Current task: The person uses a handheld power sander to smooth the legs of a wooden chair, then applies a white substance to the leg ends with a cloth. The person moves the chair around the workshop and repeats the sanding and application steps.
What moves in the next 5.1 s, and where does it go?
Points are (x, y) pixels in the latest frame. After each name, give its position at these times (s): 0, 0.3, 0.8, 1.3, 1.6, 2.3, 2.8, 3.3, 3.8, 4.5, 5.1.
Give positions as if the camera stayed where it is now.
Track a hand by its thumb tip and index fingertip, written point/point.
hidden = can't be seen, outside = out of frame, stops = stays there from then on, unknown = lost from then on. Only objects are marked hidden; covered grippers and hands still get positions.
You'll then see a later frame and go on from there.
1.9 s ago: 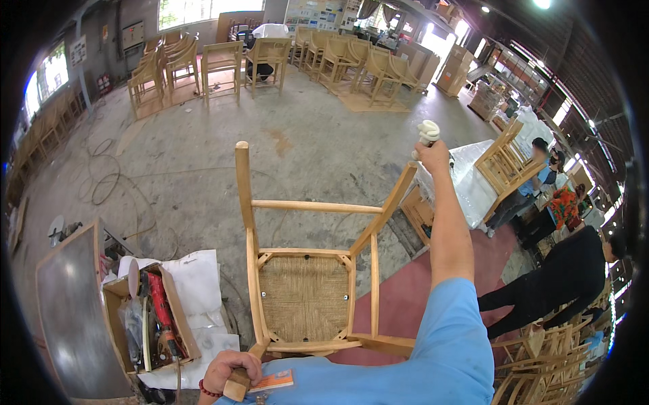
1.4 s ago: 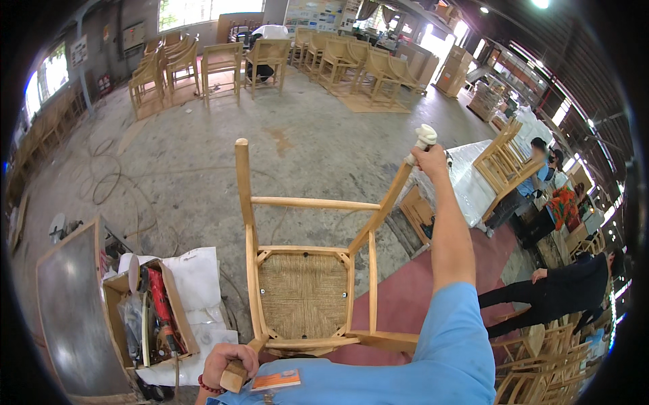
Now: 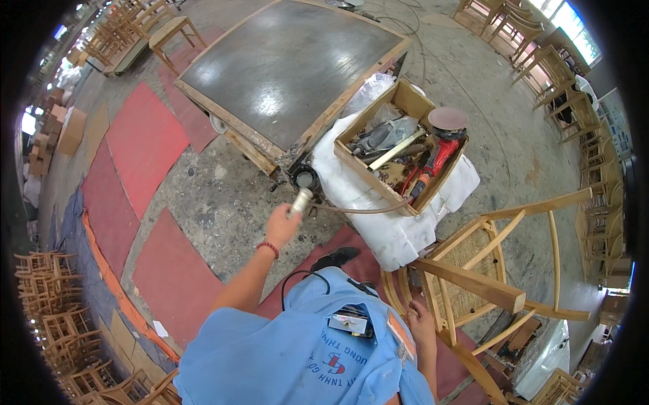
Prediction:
wooden chair with woven seat: (472, 273) (471, 280) (475, 279) (475, 279) (475, 279) (494, 292) (499, 300) (474, 389) outside outside outside
handheld air sander with white head: (300, 204) (297, 182) (302, 178) (304, 176) (299, 177) stops
left hand: (302, 215)/(294, 209) (295, 191)/(287, 189) (302, 186)/(291, 186) (308, 176)/(289, 164) (405, 213)/(408, 200) (485, 293)/(489, 273) (495, 286)/(500, 272) (520, 357)/(529, 345) outside (441, 358)/(444, 350) (400, 327)/(400, 321)
right hand: (411, 313)/(412, 301) (416, 315)/(417, 307) (405, 334)/(404, 330) (405, 342)/(405, 337) (438, 359)/(447, 359) (487, 374)/(494, 374) (497, 370)/(500, 370) outside outside outside outside

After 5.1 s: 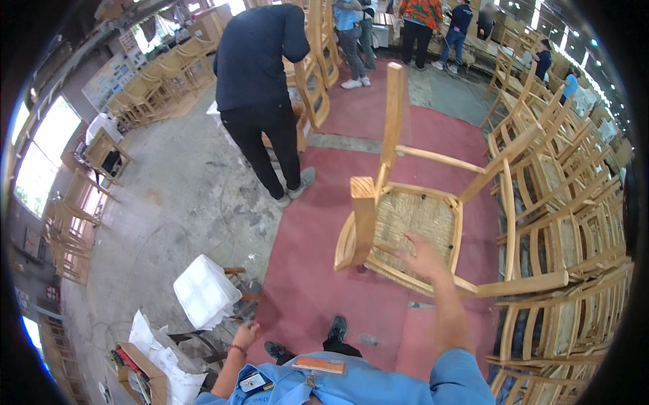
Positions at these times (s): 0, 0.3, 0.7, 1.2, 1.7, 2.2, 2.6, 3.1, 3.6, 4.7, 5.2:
wooden chair with woven seat: (416, 228) (415, 233) (403, 242) (387, 243) (395, 257) (403, 244) (420, 251) (418, 240) (403, 235) hidden hidden
left hand: (258, 328)/(258, 327) (265, 325)/(265, 323) (258, 397)/(260, 394) outside (248, 393)/(250, 390) (386, 348)/(363, 327) (370, 314)/(363, 303) (348, 278)/(343, 267) (350, 366)/(345, 363) (467, 396)/(465, 392) outside
right hand: (398, 253)/(408, 234) (443, 276)/(454, 276) (423, 261)/(436, 264) (377, 245)/(385, 243) (394, 330)/(396, 317) (533, 193)/(536, 187) (528, 248)/(531, 247) (521, 250)/(524, 249) (449, 307)/(449, 306) outside outside

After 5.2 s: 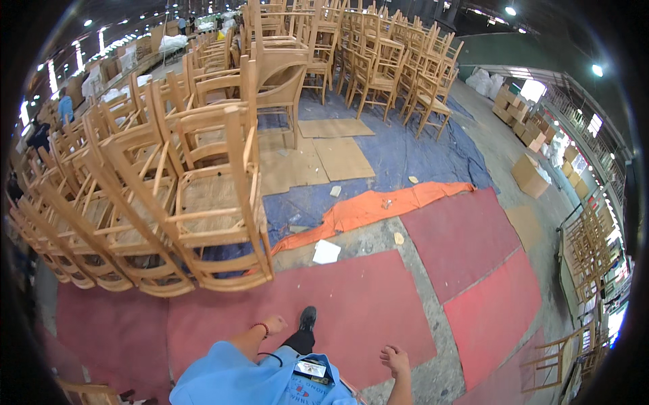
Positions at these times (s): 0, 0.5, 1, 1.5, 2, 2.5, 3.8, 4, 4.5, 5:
left hand: (287, 326)/(284, 327) (317, 261)/(314, 265) (346, 200)/(343, 205) (376, 163)/(375, 165) (406, 138)/(404, 140) (425, 116)/(423, 118) (425, 86)/(420, 85) (420, 89)/(417, 92) (407, 82)/(406, 87) (402, 75)/(405, 82)
right hand: (386, 350)/(385, 349) (400, 350)/(400, 353) (427, 242)/(426, 247) (443, 189)/(443, 195) (429, 209)/(428, 211) (461, 142)/(460, 144) (443, 110)/(445, 113) (441, 110)/(443, 114) (446, 114)/(442, 118) (454, 116)/(451, 120)

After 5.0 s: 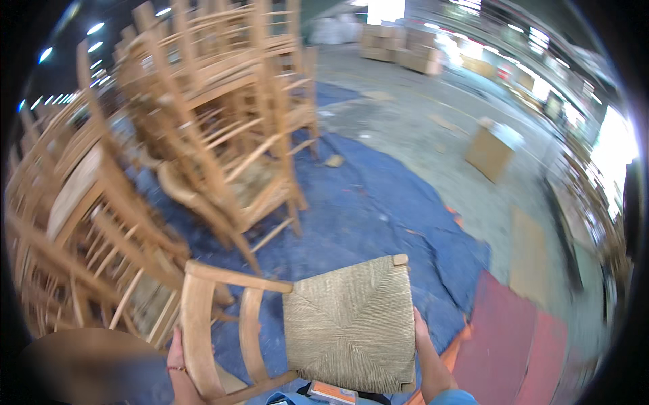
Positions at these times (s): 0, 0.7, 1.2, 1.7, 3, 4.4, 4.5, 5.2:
wooden chair with woven seat: (330, 326) outside hidden hidden hidden hidden hidden hidden
left hand: (174, 326)/(202, 331) (488, 382)/(481, 373) unknown

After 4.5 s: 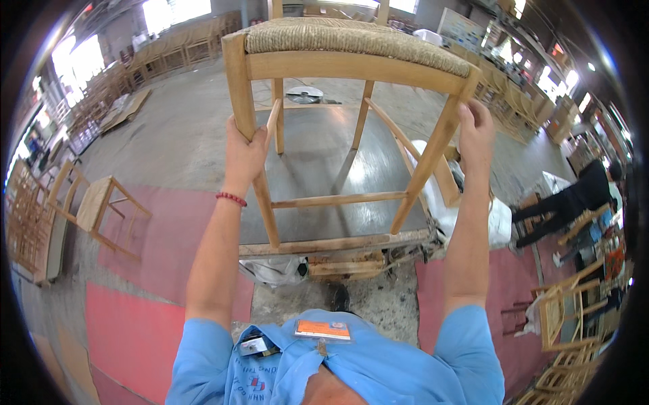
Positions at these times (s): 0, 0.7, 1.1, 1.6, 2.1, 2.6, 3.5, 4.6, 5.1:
wooden chair with woven seat: (350, 56) (330, 52) (328, 48) (326, 55) (328, 70) (320, 76) (335, 75) (332, 61) (323, 60)
left hand: (262, 128)/(243, 116) (254, 103)/(244, 103) (251, 104)/(242, 104) (246, 111)/(236, 111) (239, 111)/(231, 111) (231, 122)/(225, 127) (250, 85)/(246, 90) (254, 77)/(251, 81) (249, 87)/(245, 90)
right hand: (451, 110)/(460, 103) (413, 113)/(418, 109) (415, 114)/(418, 112) (409, 196)/(409, 196) (413, 277)/(411, 280) (423, 279)/(419, 282) (352, 191)/(351, 197) (352, 166)/(352, 171) (360, 168)/(362, 173)

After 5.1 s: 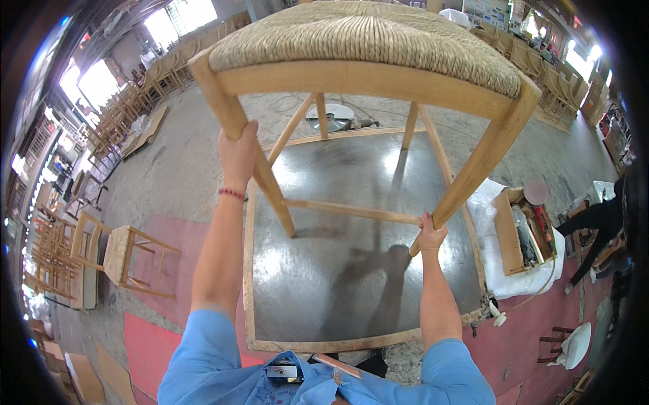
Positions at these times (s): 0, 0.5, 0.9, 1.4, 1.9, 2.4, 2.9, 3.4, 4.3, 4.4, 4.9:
wooden chair with woven seat: (365, 61) (349, 106) (319, 112) (321, 101) (355, 102) (363, 94) (410, 114) (425, 198) outside outside hidden
left hand: (253, 123)/(250, 127) (129, 242)/(137, 202) (133, 212)/(147, 198) (152, 174)/(163, 164) (163, 187)/(176, 177) (171, 179)/(187, 173) (172, 183)/(186, 175) (188, 299)/(190, 283) outside outside/(304, 380) outside
right hand: (424, 212)/(426, 218) (452, 317)/(461, 312) (444, 338)/(452, 333) (448, 335)/(463, 328) (444, 338)/(467, 331) (509, 199)/(486, 196) (552, 156)/(511, 145) (570, 276)/(562, 232) unknown

